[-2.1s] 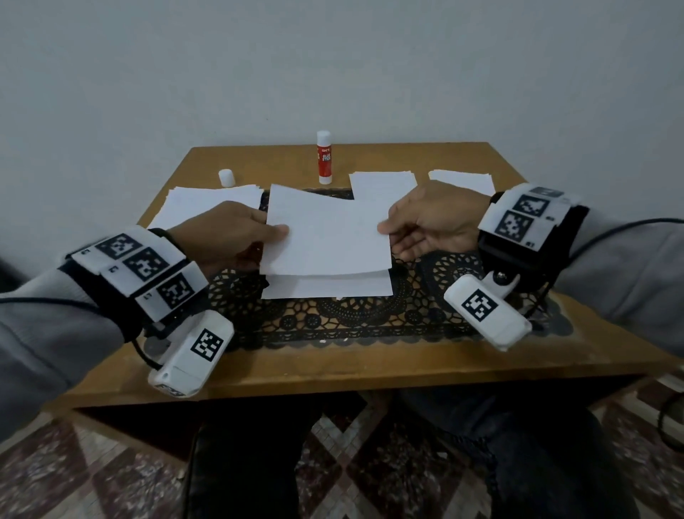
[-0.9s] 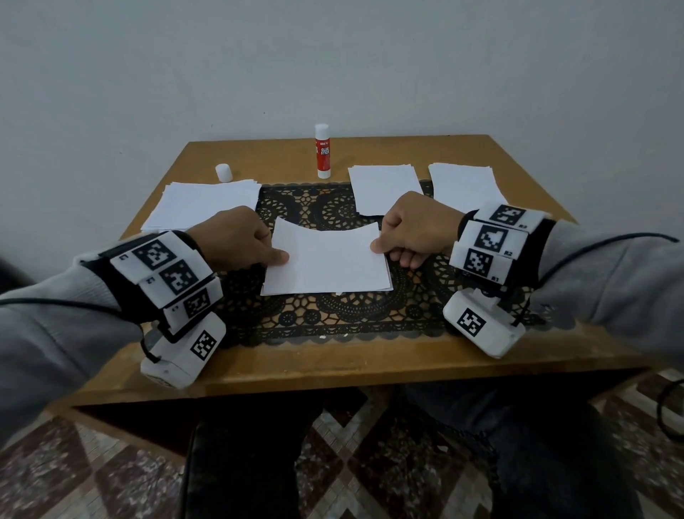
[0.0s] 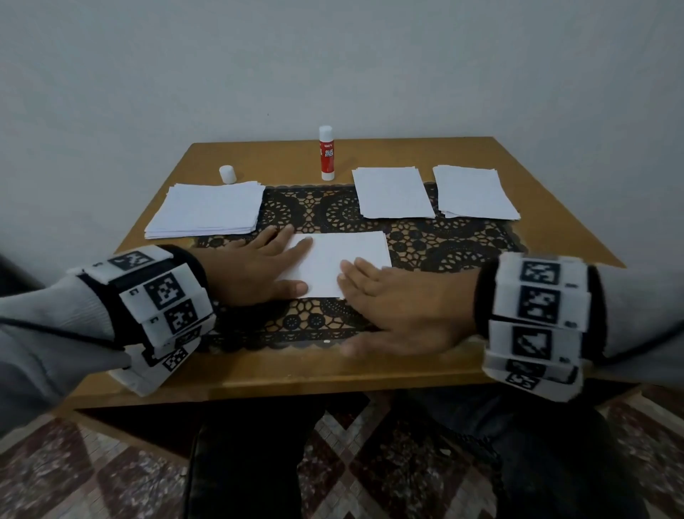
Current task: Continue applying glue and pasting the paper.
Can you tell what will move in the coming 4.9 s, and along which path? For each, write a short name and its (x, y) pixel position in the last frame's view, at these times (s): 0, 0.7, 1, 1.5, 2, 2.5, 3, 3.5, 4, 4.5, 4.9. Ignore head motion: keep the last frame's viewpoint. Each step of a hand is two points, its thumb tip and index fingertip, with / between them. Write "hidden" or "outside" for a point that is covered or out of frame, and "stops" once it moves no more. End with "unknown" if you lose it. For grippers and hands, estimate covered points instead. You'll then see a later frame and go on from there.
white paper sheet: (330, 263) (316, 267) (327, 266) (331, 265) (330, 265) (332, 265) (331, 266) (333, 270) (330, 259) (326, 250) (361, 237)
left hand: (307, 289)/(310, 242) (306, 290)/(307, 240) (307, 290)/(307, 240) (327, 278)/(306, 228) (321, 285)/(309, 229) (315, 277)/(290, 224) (290, 258)/(298, 223) (291, 249)/(293, 232) (282, 210)/(288, 219) (266, 198)/(283, 200) (308, 232)/(309, 210)
right hand: (346, 350)/(343, 273) (311, 307)/(323, 248) (339, 275)/(340, 231) (336, 276)/(351, 226) (356, 285)/(350, 232) (359, 271)/(367, 250) (364, 259)/(386, 242) (368, 258)/(376, 233) (366, 245)/(377, 230) (368, 219)/(400, 233) (410, 197)/(429, 200)

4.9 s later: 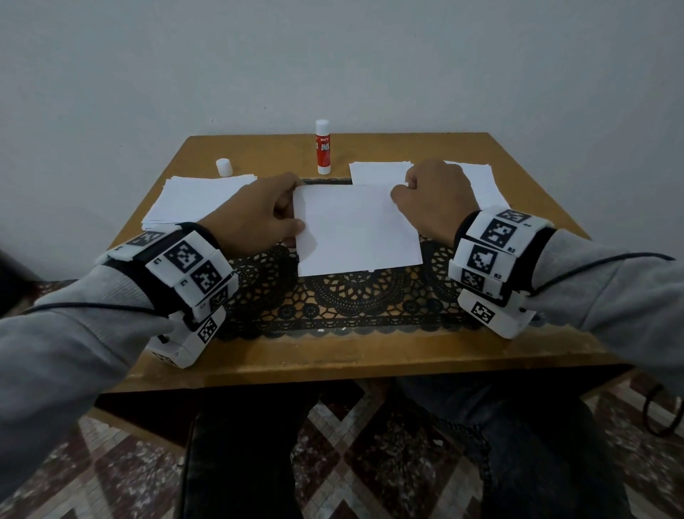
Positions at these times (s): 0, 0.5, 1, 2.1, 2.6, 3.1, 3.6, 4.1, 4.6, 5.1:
white paper sheet: (355, 228) (347, 221) (298, 172) (207, 200) stops
white paper sheet: hidden hidden hidden hidden (382, 184) (399, 186) (397, 192) (371, 216) (324, 267) (330, 268)
left hand: (304, 224)/(305, 202) (302, 210)/(302, 188) (241, 160)/(239, 153) (160, 208)/(165, 199) (310, 175)/(317, 166) (388, 211)/(387, 193) (376, 180)/(376, 188) (312, 207)/(325, 213) (259, 234)/(289, 245) (304, 270)/(321, 251)
right hand: (403, 191)/(422, 193) (395, 193)/(416, 200) (349, 191)/(356, 189) (259, 196)/(259, 191) (402, 180)/(418, 191) (435, 180)/(456, 185) (436, 182)/(449, 194) (437, 194)/(418, 202) (434, 195)/(422, 200) (357, 160)/(359, 153)

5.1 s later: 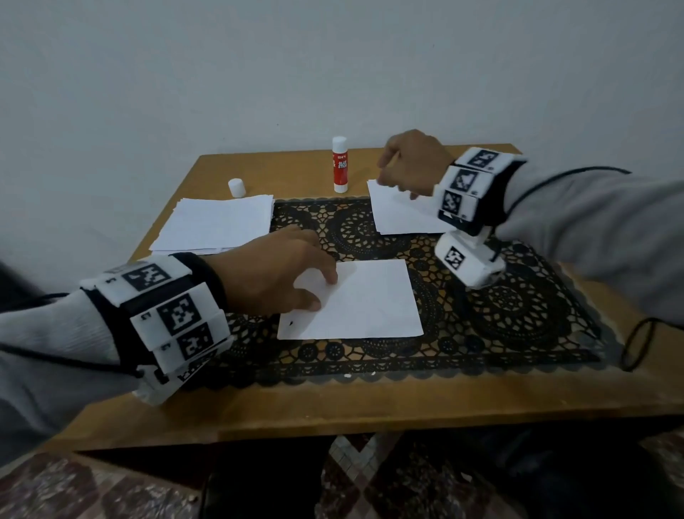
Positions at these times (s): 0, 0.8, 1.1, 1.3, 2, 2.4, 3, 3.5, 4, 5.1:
white paper sheet: (353, 299) (355, 298) (352, 297) (354, 297) (354, 298) (355, 298) (353, 300) (352, 300) (352, 299) (353, 315)
red and white glue stick: (340, 165) (347, 166) (334, 223) (321, 245) (321, 249) (353, 247) (403, 235) (399, 259) (409, 294) (438, 240)
left hand: (325, 302)/(343, 280) (334, 307)/(334, 293) (363, 349)/(362, 299) (370, 357)/(365, 294) (367, 356)/(364, 294) (367, 356)/(367, 295) (348, 325)/(385, 275) (344, 325)/(385, 273) (352, 321)/(384, 277) (338, 298)/(385, 295)
right hand: (378, 179)/(380, 171) (330, 178)/(350, 166) (326, 219)/(354, 227) (307, 247)/(323, 246) (309, 250)/(318, 243) (336, 249)/(351, 243) (385, 233)/(404, 231) (384, 262)/(400, 261) (386, 298)/(402, 302) (418, 230)/(435, 241)

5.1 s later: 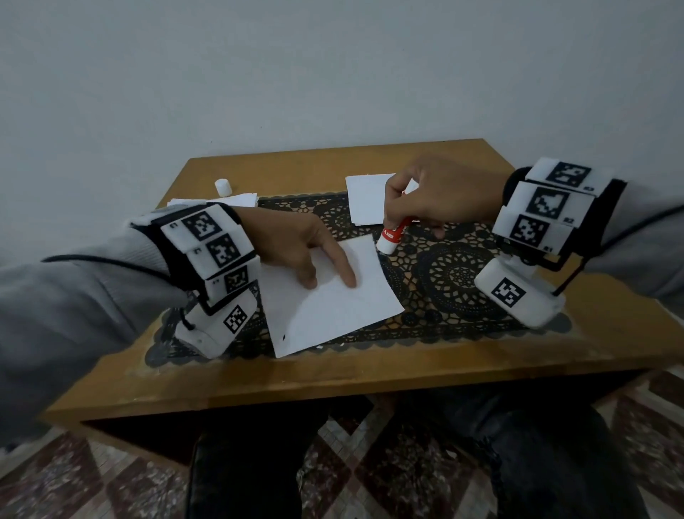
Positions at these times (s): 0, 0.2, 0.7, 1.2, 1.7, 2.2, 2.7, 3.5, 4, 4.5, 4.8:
white paper sheet: (326, 296) (317, 273) (312, 275) (316, 280) (313, 279) (310, 291) (299, 297) (320, 274) stops
red and white glue stick: (398, 226) (390, 227) (353, 213) (352, 230) (344, 254) (335, 295) (355, 294) (354, 236) (356, 248) (360, 267) (380, 260)
left hand: (312, 281)/(355, 278) (311, 265)/(344, 252) (318, 288)/(331, 251) (325, 290)/(333, 249) (325, 290)/(333, 246) (321, 283)/(333, 254) (290, 255)/(330, 238) (313, 281)/(312, 261) stops
right hand: (380, 217)/(394, 227) (376, 217)/(389, 225) (343, 203)/(356, 210) (340, 224)/(350, 227) (327, 251)/(346, 253) (314, 289)/(331, 288) (332, 289)/(348, 288) (342, 229)/(356, 232) (344, 245)/(359, 247) (345, 263)/(360, 266) (368, 272)/(373, 270)

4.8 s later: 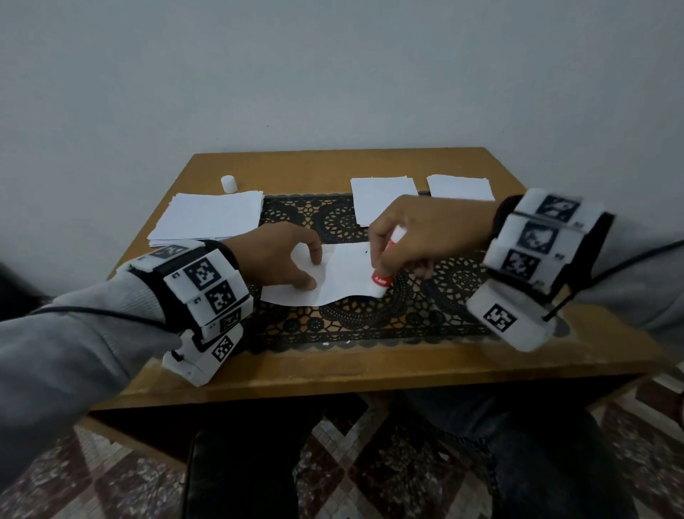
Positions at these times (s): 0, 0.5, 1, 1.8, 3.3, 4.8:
white paper sheet: (326, 272) (324, 274) (327, 276) (324, 275) (283, 308) (283, 308)
white paper sheet: hidden hidden hidden hidden (446, 174) (323, 272)
red and white glue stick: (389, 260) (384, 173) (321, 159) (322, 165) stops
left hand: (317, 282)/(320, 261) (321, 285)/(322, 262) (322, 284)/(324, 261) (321, 284)/(324, 261) (319, 248)/(319, 226) (281, 262)/(260, 276)
right hand: (375, 271)/(380, 270) (377, 170)/(380, 177) (316, 164)/(324, 151) (392, 172)/(393, 165) (463, 150)/(471, 152) (374, 254)/(379, 257)

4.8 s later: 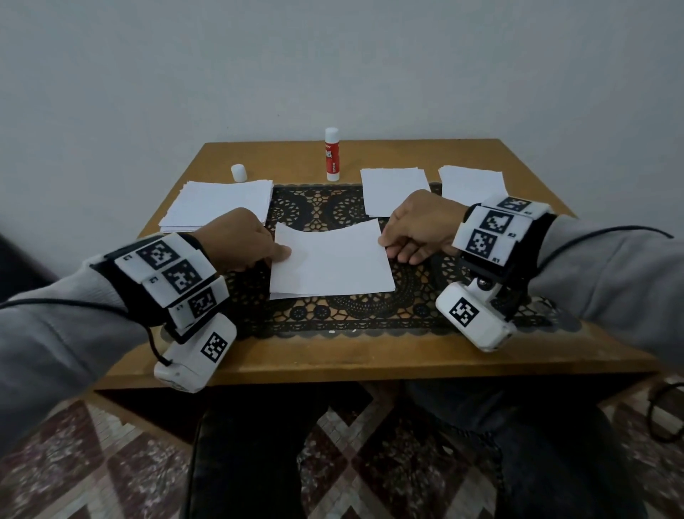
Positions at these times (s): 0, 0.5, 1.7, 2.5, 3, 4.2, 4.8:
white paper sheet: (331, 261) (331, 263) (330, 266) (328, 265) (338, 253) (331, 265) (336, 280)
left hand: (289, 250)/(268, 264) (290, 257)/(263, 266) (312, 295)/(307, 238) (312, 294)/(308, 239) (364, 289)/(360, 246) (303, 250)/(290, 241) (294, 245)/(298, 251)
right hand: (382, 245)/(388, 248) (383, 248)/(387, 250) (344, 315)/(346, 254) (350, 289)/(352, 243) (362, 282)/(359, 235) (362, 269)/(386, 252) (352, 293)/(338, 252)

